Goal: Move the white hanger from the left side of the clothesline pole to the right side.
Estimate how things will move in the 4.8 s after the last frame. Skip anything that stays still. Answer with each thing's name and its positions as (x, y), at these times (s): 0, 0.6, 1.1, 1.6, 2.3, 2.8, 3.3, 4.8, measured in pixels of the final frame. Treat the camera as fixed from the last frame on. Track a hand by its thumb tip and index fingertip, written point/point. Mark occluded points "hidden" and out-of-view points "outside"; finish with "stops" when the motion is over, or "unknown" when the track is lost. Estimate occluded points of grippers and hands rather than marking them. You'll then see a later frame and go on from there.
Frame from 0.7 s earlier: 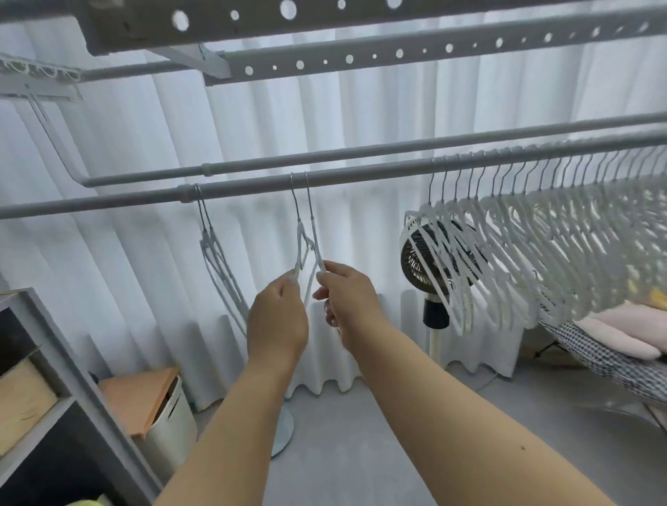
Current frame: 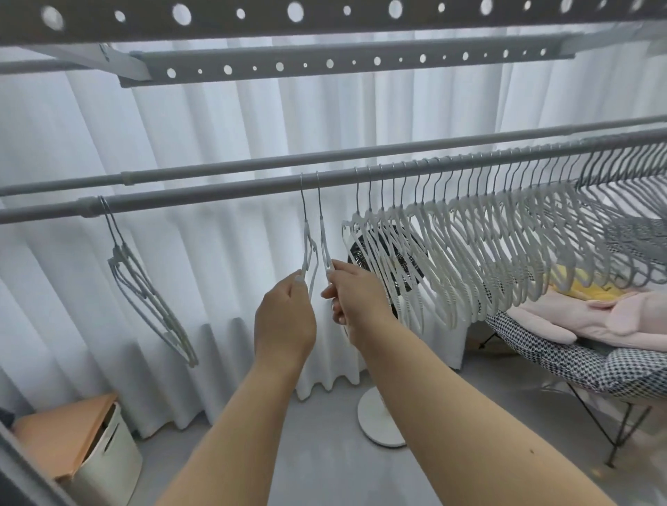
white plastic hanger: (310, 261) (326, 259) (335, 257) (338, 255) (340, 258) (338, 262) (333, 262) (333, 262)
white plastic hanger: (327, 261) (344, 258) (352, 256) (353, 255) (353, 257) (350, 257) (346, 264) (346, 264)
white plastic hanger: (146, 303) (146, 303) (146, 303) (146, 303) (146, 303) (146, 303) (146, 303) (133, 309)
white plastic hanger: (153, 299) (153, 299) (153, 299) (153, 299) (153, 299) (153, 299) (153, 299) (142, 307)
left hand: (292, 279)/(313, 287) (310, 274)/(332, 277) (323, 270)/(342, 282) (325, 268)/(343, 285) (326, 268)/(337, 300) (321, 268)/(339, 297) (263, 269)/(287, 303) (131, 303)/(154, 322)
right hand: (328, 275)/(326, 260) (347, 272)/(341, 259) (354, 272)/(350, 264) (357, 271)/(354, 257) (358, 266)/(352, 267) (353, 257)/(354, 264) (294, 241)/(300, 234) (134, 304)/(129, 316)

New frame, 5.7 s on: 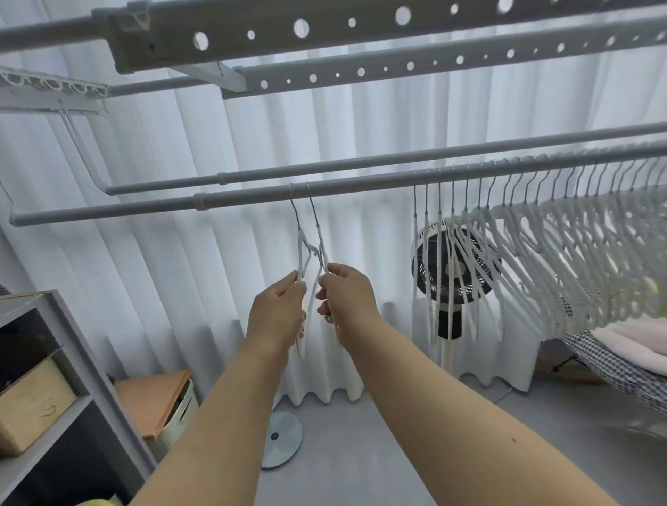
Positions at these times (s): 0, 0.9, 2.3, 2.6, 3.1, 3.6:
white plastic hanger: (306, 276) (366, 270) (379, 264) stops
white plastic hanger: (324, 271) (389, 268) (396, 265) stops
left hand: (301, 281)/(311, 281) (355, 269)/(362, 260) (366, 267)/(374, 256) (367, 264)/(376, 255) (371, 266)/(377, 260) (364, 271)/(375, 273)
right hand: (326, 282)/(323, 266) (388, 277)/(382, 262) (389, 270)/(389, 252) (387, 266)/(391, 253) (393, 274)/(392, 253) (386, 277)/(383, 255)

